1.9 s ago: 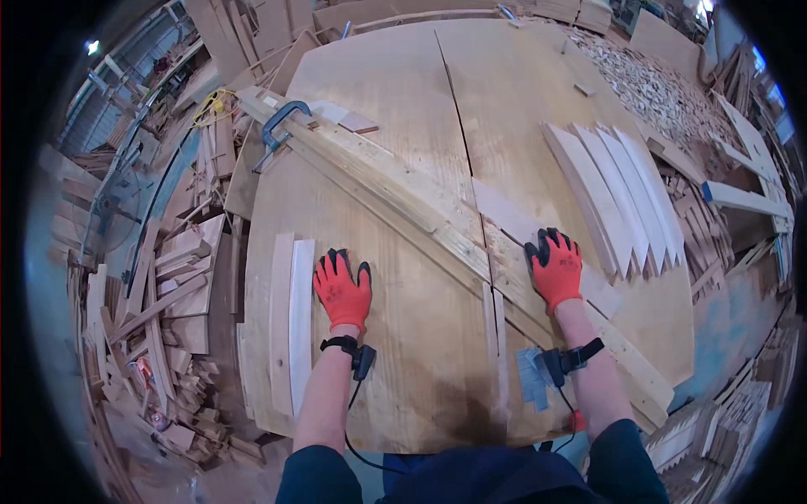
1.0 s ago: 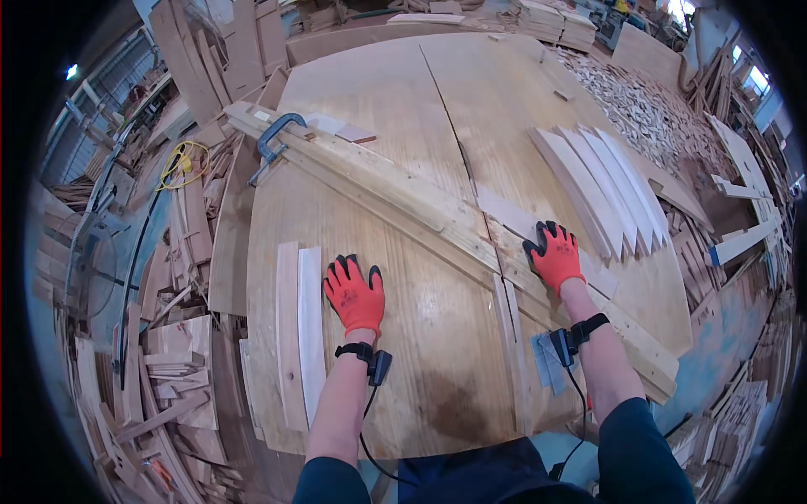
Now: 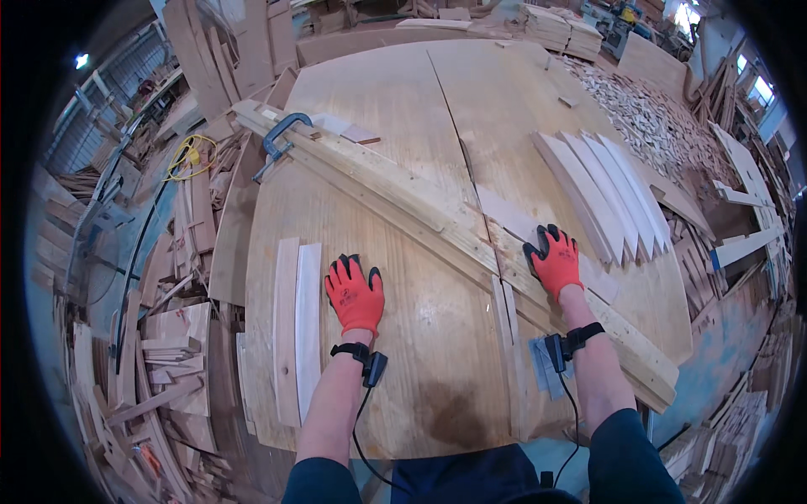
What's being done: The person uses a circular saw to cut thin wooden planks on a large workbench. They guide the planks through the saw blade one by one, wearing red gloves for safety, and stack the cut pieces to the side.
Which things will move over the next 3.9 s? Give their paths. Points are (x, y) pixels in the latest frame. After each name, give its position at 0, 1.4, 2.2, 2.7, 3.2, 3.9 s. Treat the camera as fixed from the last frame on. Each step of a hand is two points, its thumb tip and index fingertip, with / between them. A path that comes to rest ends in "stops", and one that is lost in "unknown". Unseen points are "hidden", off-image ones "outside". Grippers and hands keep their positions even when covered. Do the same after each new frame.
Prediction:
pale wooden plank: (542, 237) (514, 208) (423, 168) (429, 167) (432, 158) (422, 105)
sliding plywood saw table with clamped fence: (473, 236) (471, 218) (471, 206) (471, 206) (469, 194) (450, 128)
left hand: (374, 273)/(351, 257) (378, 273)/(357, 256) (390, 263)/(369, 243) (431, 194)/(421, 177) (425, 175)/(414, 162) (422, 118)/(415, 113)
right hand: (531, 253)/(544, 230) (569, 257)/(578, 232) (486, 204)/(489, 190) (484, 214)/(487, 194) (516, 231)/(516, 219) (497, 152)/(501, 148)

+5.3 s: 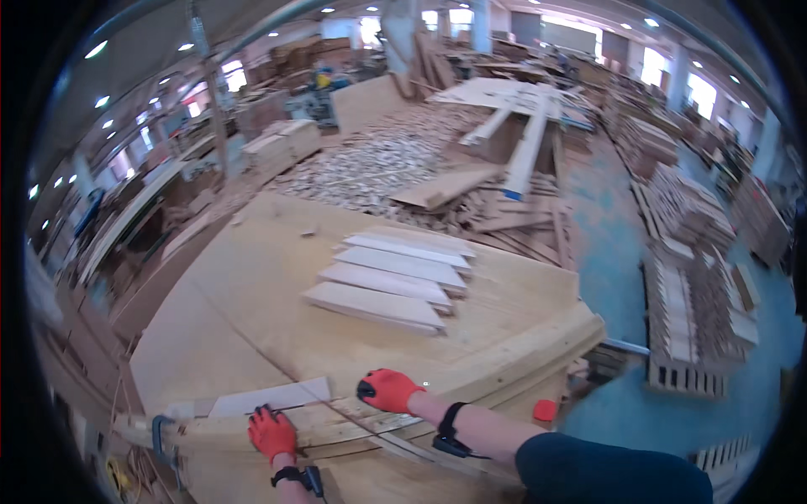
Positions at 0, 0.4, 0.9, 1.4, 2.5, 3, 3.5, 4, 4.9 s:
pale wooden plank: (271, 398) (287, 411) (310, 425) (304, 428) (344, 375) (474, 215) (465, 226) (470, 222) (470, 222)
whitish wooden plank: outside outside outside outside outside outside outside outside (425, 394)
sliding plywood saw table with clamped fence: (315, 413) (338, 426) (385, 435) stops
small triangular wood offcut: hidden hidden (384, 405) (364, 317) hidden hidden hidden hidden hidden
left hand: (279, 417)/(262, 410) (284, 429)/(271, 418) (329, 441)/(307, 433) (354, 457)/(322, 450) outside outside outside outside outside
right hand: (363, 399)/(367, 392) (386, 412)/(389, 401) (396, 412)/(397, 386) (395, 343)/(387, 341) (398, 381)/(381, 358) (516, 232)/(510, 214) (517, 241)/(509, 230) (486, 480)/(468, 470) (474, 366)/(460, 350)

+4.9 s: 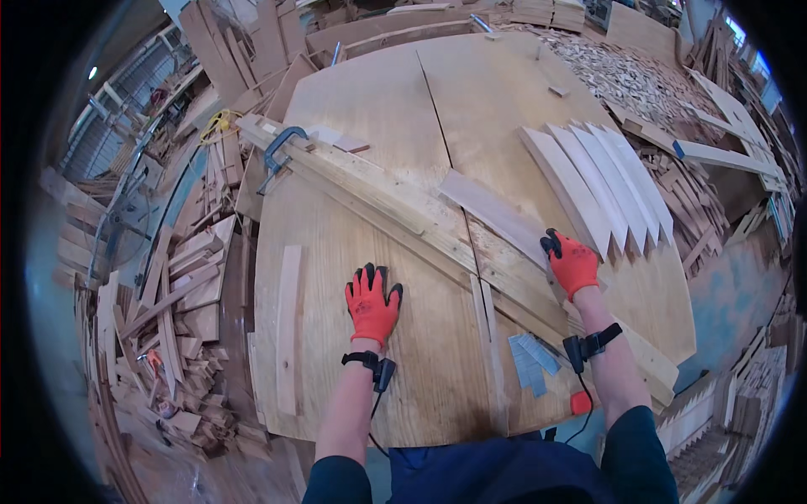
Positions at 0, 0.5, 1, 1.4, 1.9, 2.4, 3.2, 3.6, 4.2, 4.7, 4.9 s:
whitish wooden plank: (507, 223) (516, 225) (522, 229) (511, 196) (487, 145) (479, 123) (488, 126) (489, 118) (521, 129) (536, 148) (533, 144)
sliding plywood saw table with clamped fence: (450, 227) (450, 227) (450, 227) (447, 194) (429, 138) (427, 119) (424, 114) (413, 111) (435, 148) stops
left hand: (398, 291)/(380, 269) (400, 286)/(380, 266) (400, 281)/(381, 261) (395, 250)/(378, 230) (381, 194)/(369, 179) (375, 164)/(367, 152) (371, 161)/(362, 152) (357, 166)/(350, 153) (384, 174)/(370, 153) (459, 143)/(447, 132) (460, 260)/(478, 248)
right hand: (552, 252)/(556, 233) (529, 243)/(533, 219) (538, 246)/(541, 225) (524, 216)/(527, 197) (494, 161)/(497, 150) (482, 133)/(482, 132) (474, 140)/(476, 130) (476, 134)/(483, 126) (505, 165)/(514, 148) (553, 229)/(580, 207) (551, 235)/(578, 216)

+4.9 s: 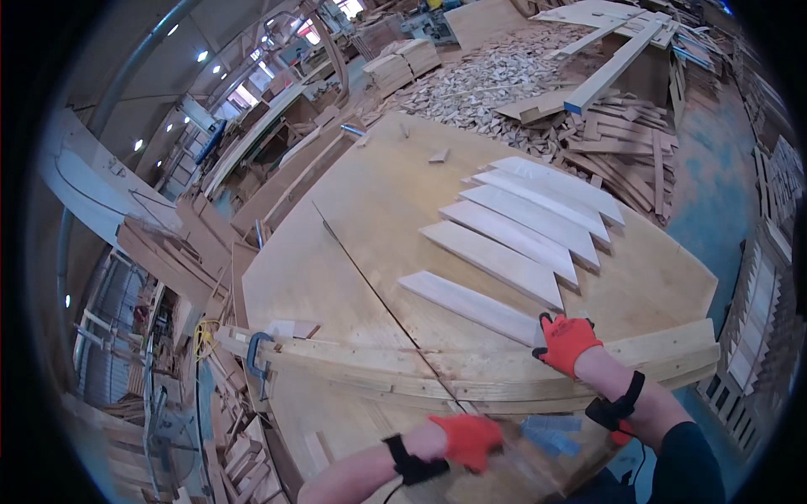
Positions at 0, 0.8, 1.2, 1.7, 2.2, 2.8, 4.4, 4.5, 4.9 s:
whitish wooden plank: (477, 306) (408, 321) (371, 330) (367, 326) (353, 299) (333, 253) (349, 283) (351, 286) (355, 316)
sliding plywood saw table with clamped fence: (406, 359) (406, 359) (406, 359) (406, 359) (377, 330) (344, 272) (366, 315) (368, 317) (414, 383)
left hand: (483, 443)/(491, 416) (387, 368)/(367, 353) (387, 356)/(375, 340) (372, 346)/(361, 335) (351, 315)/(344, 306) (329, 265)/(326, 259) (354, 301)/(343, 294) (355, 304)/(345, 296) (371, 334)/(358, 324)
right hand: (540, 356)/(551, 317) (481, 334)/(470, 313) (450, 329)/(436, 321) (435, 330)/(421, 317) (426, 307)/(426, 297) (398, 251)/(404, 244) (433, 292)/(438, 284) (433, 294)/(438, 285) (426, 317)/(434, 297)

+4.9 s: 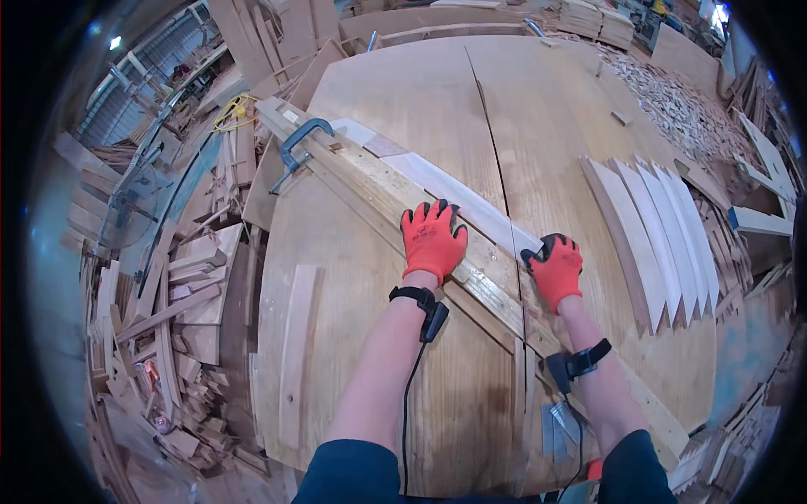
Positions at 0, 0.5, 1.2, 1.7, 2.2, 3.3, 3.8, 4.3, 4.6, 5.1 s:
whitish wooden plank: (454, 197) (458, 219) (490, 238) (643, 269) (648, 289) stops
pinkish wooden plank with a knot: (296, 354) (296, 354) (311, 358) (379, 362) (454, 405) (574, 344) (574, 352) (574, 353) (576, 356) (563, 320)
left hand: (461, 229)/(450, 207) (385, 313)/(353, 284) (304, 398)/(279, 378) (345, 399)/(322, 364) (473, 401)/(492, 365) (354, 359)/(332, 342) stops
right hand: (528, 256)/(546, 243) (543, 202)/(544, 188) (514, 290)/(524, 256) (643, 338)/(658, 313) (513, 412)/(528, 361) (566, 343)/(578, 316) (555, 356)/(564, 334) (554, 352)/(565, 330) (555, 352)/(565, 332) (555, 299)/(556, 285)

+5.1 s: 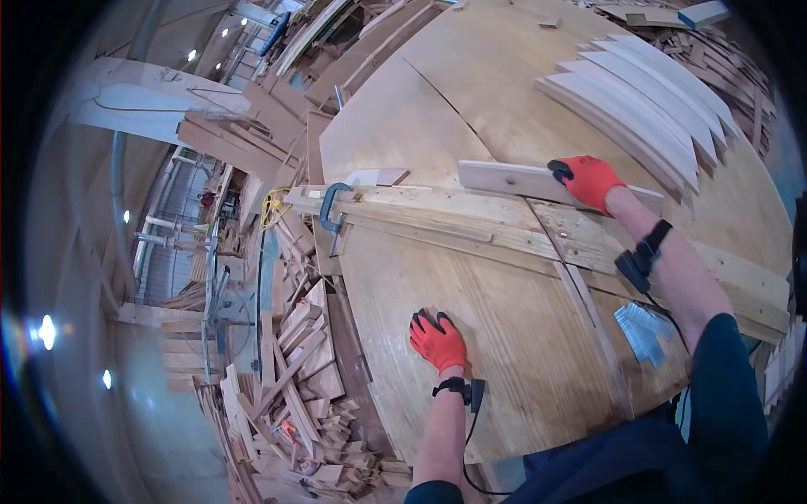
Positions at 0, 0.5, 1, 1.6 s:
pinkish wooden plank with a knot: (561, 186) (553, 191) (552, 189) (492, 319)
left hand: (441, 319)/(421, 313) (443, 319)/(421, 315) (441, 316)/(420, 312) (461, 359)/(447, 349)
right hand: (562, 181)/(559, 171) (585, 208)/(586, 178) (591, 203)/(597, 175) (544, 367)/(533, 334)

